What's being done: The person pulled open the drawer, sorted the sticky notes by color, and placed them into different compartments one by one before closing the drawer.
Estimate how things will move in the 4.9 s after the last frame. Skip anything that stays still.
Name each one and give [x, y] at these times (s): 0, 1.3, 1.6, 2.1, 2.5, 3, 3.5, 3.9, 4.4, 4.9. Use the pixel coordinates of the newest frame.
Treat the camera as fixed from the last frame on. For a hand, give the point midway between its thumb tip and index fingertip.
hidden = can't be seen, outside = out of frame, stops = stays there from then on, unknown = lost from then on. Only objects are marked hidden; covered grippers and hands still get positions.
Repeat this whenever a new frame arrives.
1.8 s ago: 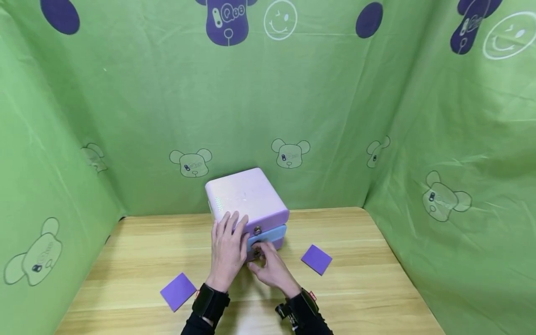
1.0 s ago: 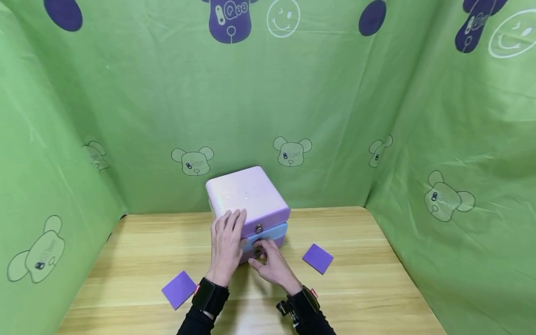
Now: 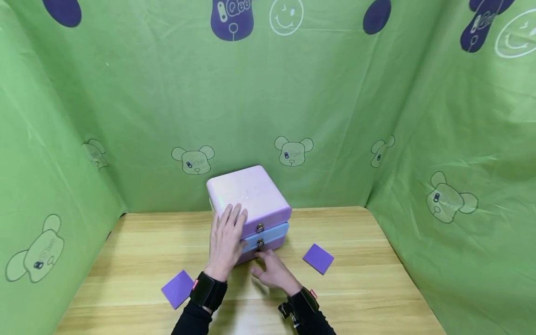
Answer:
purple plastic drawer: [263, 250] [261, 251] [261, 250] [261, 251] [260, 250] [262, 251] [261, 254] [261, 255] [261, 259] [264, 264]
left hand: [259, 226] [264, 216] [264, 217] [264, 223] stops
right hand: [267, 261] [271, 262] [271, 261] [271, 262] [271, 263] [272, 264] [274, 267] [275, 271] [278, 276] [285, 286]

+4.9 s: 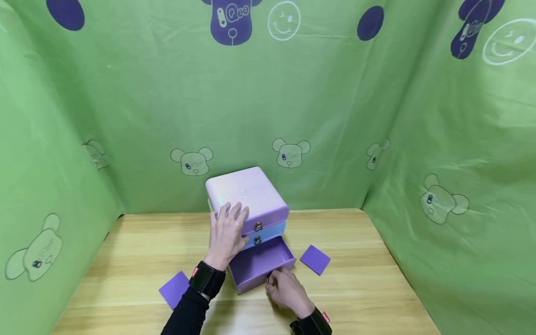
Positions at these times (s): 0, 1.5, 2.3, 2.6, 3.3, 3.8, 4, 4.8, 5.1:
right hand: [282, 286] [309, 281] [329, 254] [328, 255] [332, 257] [334, 254] [333, 255] [333, 257] [334, 247]

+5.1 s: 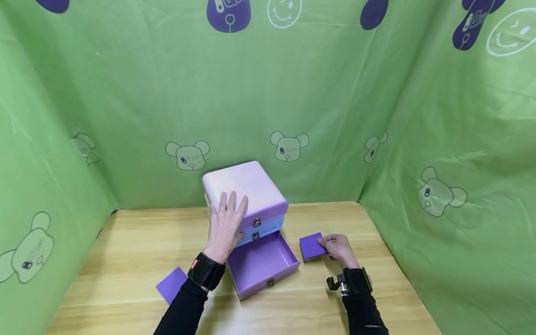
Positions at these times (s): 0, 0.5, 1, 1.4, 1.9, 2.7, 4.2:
purple sticky note pad: [313, 246] [307, 234] [299, 236] [295, 238] [290, 241] [276, 249] [264, 264]
right hand: [332, 240] [327, 229] [318, 230] [314, 231] [308, 233] [293, 240] [282, 255]

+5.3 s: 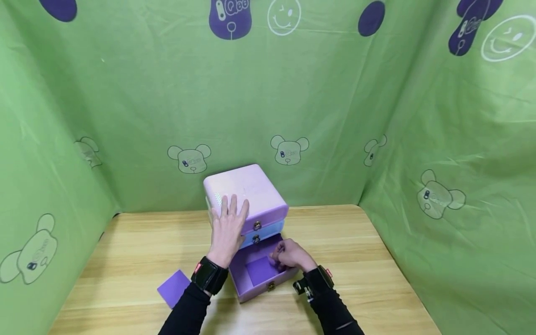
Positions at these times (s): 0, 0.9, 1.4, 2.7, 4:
right hand: [286, 255] [303, 215] [287, 213] [274, 219] [275, 214]

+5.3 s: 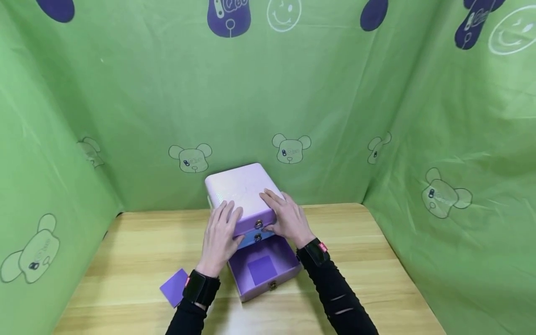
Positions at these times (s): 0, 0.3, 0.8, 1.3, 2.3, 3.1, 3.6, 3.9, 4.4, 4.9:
purple sticky note pad: [177, 288] [177, 288] [177, 288] [177, 288] [180, 287] [181, 289] [183, 290] [184, 290] [189, 291] [192, 290]
left hand: [256, 223] [257, 224] [243, 229] [220, 245] [198, 270] [197, 277] [198, 280] [199, 280] [196, 276] [199, 280]

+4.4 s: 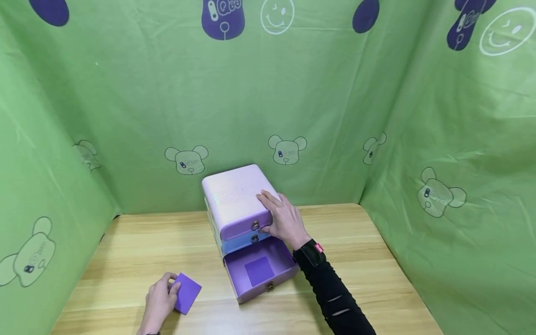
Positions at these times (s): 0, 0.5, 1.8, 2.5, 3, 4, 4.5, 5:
purple sticky note pad: [185, 293] [188, 292] [200, 284] [209, 279] [221, 277] [238, 274] [246, 273] [251, 272]
left hand: [193, 278] [195, 282] [207, 278] [215, 274] [226, 271] [245, 269] [253, 269] [260, 270]

